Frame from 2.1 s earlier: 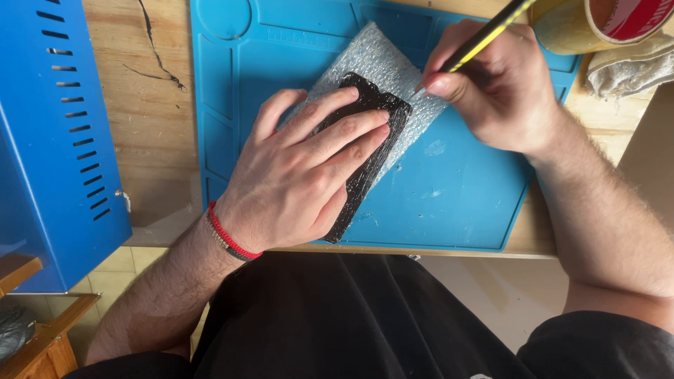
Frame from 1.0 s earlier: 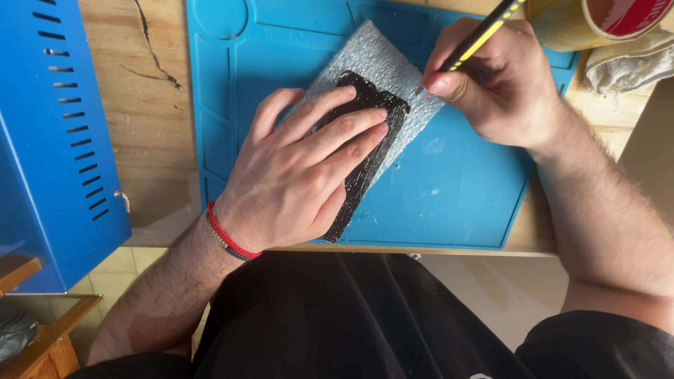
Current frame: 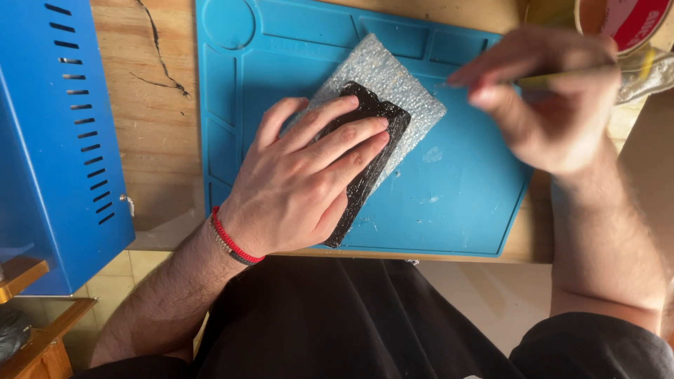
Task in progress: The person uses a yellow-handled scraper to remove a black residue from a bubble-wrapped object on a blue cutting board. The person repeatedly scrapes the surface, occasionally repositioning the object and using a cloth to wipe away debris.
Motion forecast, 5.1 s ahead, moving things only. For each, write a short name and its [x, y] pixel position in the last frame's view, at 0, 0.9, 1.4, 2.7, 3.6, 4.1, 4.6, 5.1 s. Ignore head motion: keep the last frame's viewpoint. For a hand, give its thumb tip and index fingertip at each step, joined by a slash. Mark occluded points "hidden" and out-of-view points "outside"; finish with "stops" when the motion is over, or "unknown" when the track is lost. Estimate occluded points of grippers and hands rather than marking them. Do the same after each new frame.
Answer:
yellow-handled scraper: [553, 79] [465, 37] [451, 72] [483, 31] outside [647, 210] [606, 214] [566, 326]
small white cloth: [646, 76] [646, 76] [646, 76] [646, 76] [646, 76] [587, 133] [571, 160] [464, 136]
left hand: [346, 169]/[386, 134] [346, 170]/[384, 133] [343, 172]/[383, 138] [310, 151]/[314, 125] [313, 154]/[315, 134] [345, 182]/[349, 153] [520, 197]/[540, 141] [492, 278]/[490, 279]
right hand: [467, 92]/[467, 93] [416, 82]/[422, 81] [396, 108]/[409, 101] [440, 80]/[466, 95] outside/[672, 83] [599, 164]/[594, 166] [579, 164]/[570, 165] [521, 291]/[562, 290]

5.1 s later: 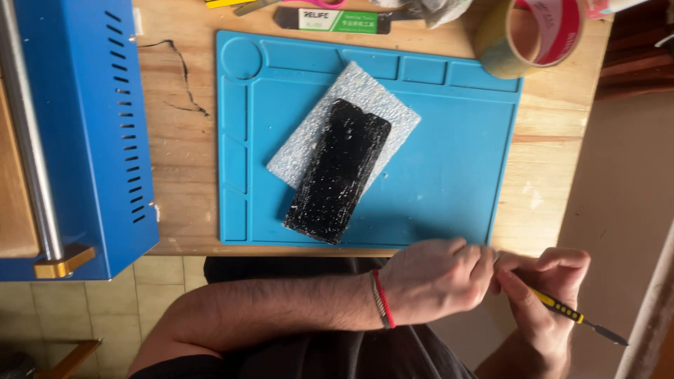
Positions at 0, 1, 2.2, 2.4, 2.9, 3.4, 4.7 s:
yellow-handled scraper: [552, 303] [472, 90] [411, 60] [409, 62] [408, 55] [407, 56] [364, 127]
small white cloth: [433, 133] [263, 106] [290, 108] stops
left hand: [479, 263]/[478, 266] [239, 119]/[245, 120] [322, 241]/[317, 155] [328, 238]/[317, 155] [330, 240]/[319, 155] [328, 239]/[317, 154] [332, 246]/[298, 154]
right hand: [509, 277]/[544, 270] [436, 109]/[423, 101] [353, 97]/[376, 85] [355, 93]/[377, 83] [349, 98]/[372, 86] [347, 99]/[372, 86] [325, 139]/[345, 129]

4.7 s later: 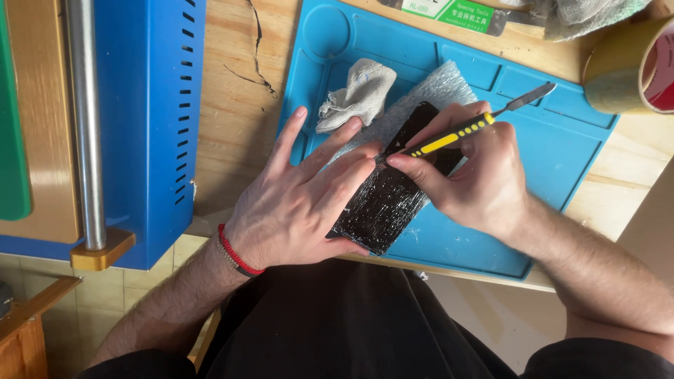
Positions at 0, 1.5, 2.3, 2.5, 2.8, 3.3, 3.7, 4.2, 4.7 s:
yellow-handled scraper: [449, 139] [457, 148] [512, 108] [491, 126] [488, 147] [514, 104] [559, 70] [534, 68] [526, 72]
left hand: [381, 259]/[375, 158] [383, 261]/[381, 154] [378, 261]/[380, 153] [382, 261]/[379, 152] [381, 262]/[379, 154] [380, 258]/[381, 151] [382, 258]/[381, 152] [383, 258]/[391, 157] [378, 254]/[390, 161]
right hand: [400, 144]/[422, 135] [403, 157]/[425, 150] [425, 133]/[451, 128] [419, 143]/[443, 139] [420, 167]/[439, 150] [442, 130]/[465, 126] [468, 99]/[496, 91] [457, 80]/[483, 80] [446, 86]/[471, 87]

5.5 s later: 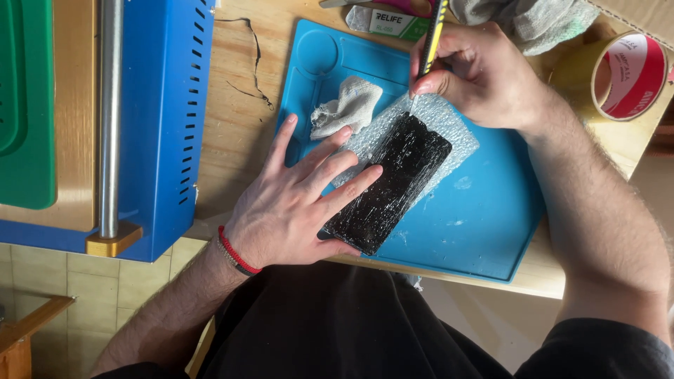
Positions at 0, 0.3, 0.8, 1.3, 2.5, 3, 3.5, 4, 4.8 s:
yellow-handled scraper: [432, 38] [437, 42] [450, 37] [497, 95] [424, 176] [419, 180] [413, 181] [400, 190] [535, 113]
black phone screen panel: [386, 185] [389, 184] [387, 185] [382, 186] [376, 180] [374, 179] [376, 177] [378, 177] [387, 181]
green and white RELIFE opening tool: [392, 23] [392, 23] [392, 23] [428, 70] [439, 70] stops
left hand: [363, 254]/[379, 169] [365, 253]/[381, 169] [363, 256]/[376, 164] [357, 270]/[356, 148] [352, 267]/[353, 147] [350, 265]/[353, 146] [354, 265]/[354, 146] [354, 264]/[355, 145] [372, 266]/[368, 174]
right hand: [420, 89]/[414, 76] [418, 93]/[420, 82] [423, 93]/[421, 80] [427, 109]/[451, 108] [376, 173]/[395, 169] [377, 178]/[392, 171] [371, 188]/[387, 179] [364, 194]/[379, 191] [465, 110]/[495, 107]

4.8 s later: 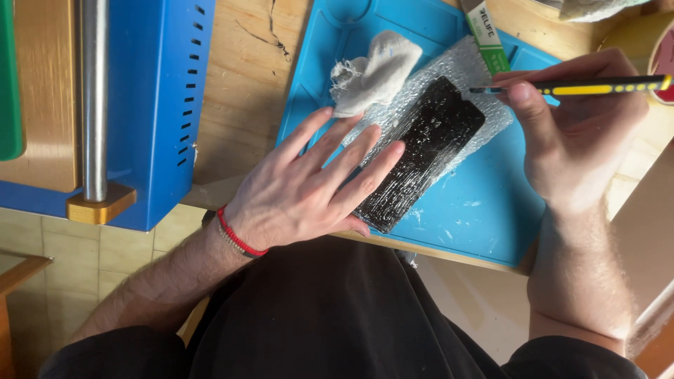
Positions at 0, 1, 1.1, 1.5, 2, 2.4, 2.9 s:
yellow-handled scraper: [595, 88] outside outside outside [561, 63] [473, 116] [445, 137]
black phone screen panel: [414, 155] [454, 155] [462, 154] [490, 117] [436, 111] [436, 100] [438, 102]
left hand: [386, 245]/[397, 146] [405, 214]/[410, 223] [415, 221]/[425, 226] [435, 188]/[446, 186] [416, 275]/[409, 182] [412, 258]/[406, 181] [411, 256]/[402, 183]
right hand: [512, 80]/[545, 79] [630, 42]/[621, 43] [644, 34]/[630, 40] outside [474, 74]/[501, 74] [410, 125]/[429, 122] [395, 140]/[416, 128]

